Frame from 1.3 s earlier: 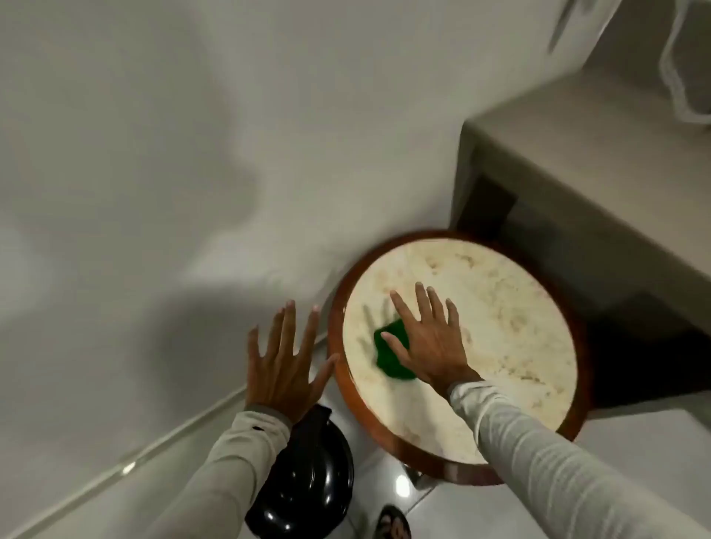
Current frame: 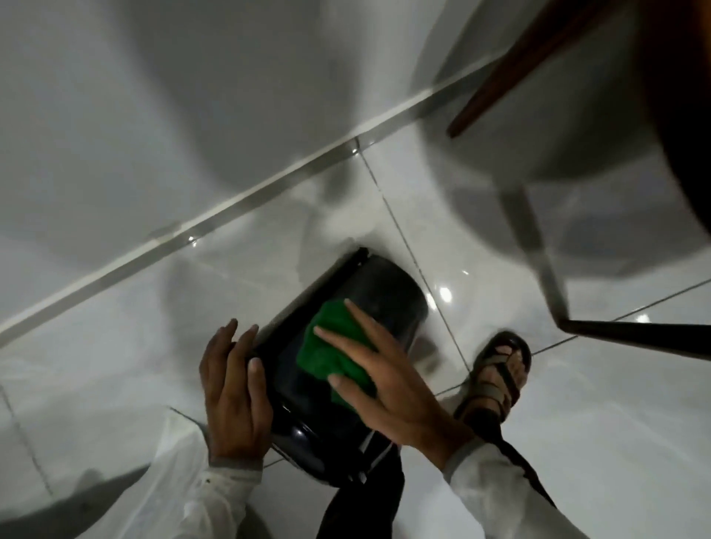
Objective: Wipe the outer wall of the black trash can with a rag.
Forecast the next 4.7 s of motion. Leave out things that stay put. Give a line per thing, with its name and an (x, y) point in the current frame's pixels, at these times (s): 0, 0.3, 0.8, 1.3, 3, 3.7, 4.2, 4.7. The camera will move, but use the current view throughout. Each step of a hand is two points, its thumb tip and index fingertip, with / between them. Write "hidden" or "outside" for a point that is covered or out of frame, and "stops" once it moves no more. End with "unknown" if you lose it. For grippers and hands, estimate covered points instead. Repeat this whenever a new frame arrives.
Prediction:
green rag: (337, 347) (386, 273) (413, 271) (358, 293) (332, 319) (366, 339) (459, 299) (435, 306)
black trash can with lid: (339, 372) (325, 371) (338, 355) (348, 343) (338, 339) (329, 346) (355, 364) (361, 381)
left hand: (249, 356)/(253, 329) (242, 362)/(241, 329) (285, 316)/(302, 316) (308, 281)/(295, 258) (241, 299)/(255, 278) (234, 318)/(241, 306) (320, 368)/(334, 366) (320, 372)/(283, 339)
right hand: (328, 373)/(316, 328) (374, 274)/(383, 260) (404, 271)/(409, 257) (352, 300)/(344, 280) (338, 351)/(316, 328) (370, 377)/(352, 349) (469, 294)/(464, 275) (437, 319)/(429, 299)

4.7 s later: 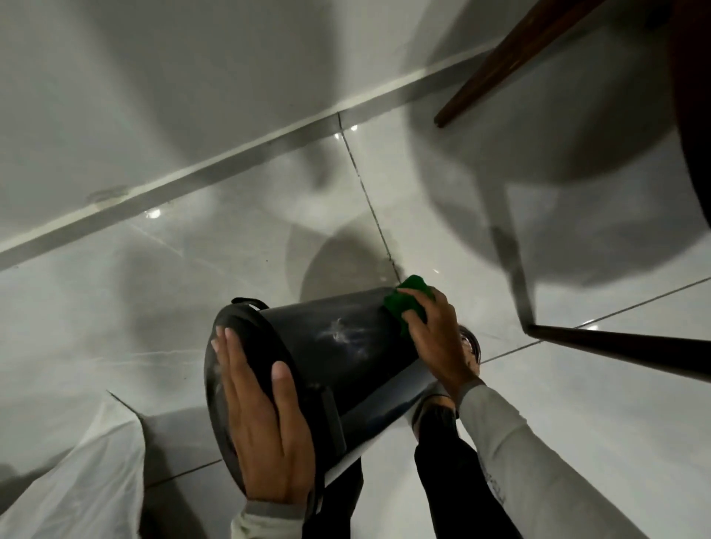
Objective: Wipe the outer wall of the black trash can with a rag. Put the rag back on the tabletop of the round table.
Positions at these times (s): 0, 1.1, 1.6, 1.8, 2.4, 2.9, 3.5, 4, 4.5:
green rag: (408, 302) (414, 330) (380, 336) (300, 381) (373, 406) (389, 416) (401, 328) (481, 164) outside
black trash can with lid: (322, 378) (329, 395) (318, 422) (322, 429) (316, 432) (325, 427) (319, 427) (321, 288) (338, 265)
left hand: (273, 368)/(234, 327) (292, 396)/(270, 347) (269, 399)/(251, 357) (253, 408)/(240, 366) (261, 404)/(240, 357) (271, 395)/(281, 356) (289, 347)/(282, 374) (276, 138)/(272, 200) (324, 102)/(280, 64)
right hand: (408, 316)/(401, 294) (413, 318)/(424, 291) (383, 322)/(375, 309) (283, 410)/(272, 366) (359, 423)/(364, 380) (377, 433)/(380, 385) (411, 305)/(400, 295) (529, 140)/(473, 134) unknown

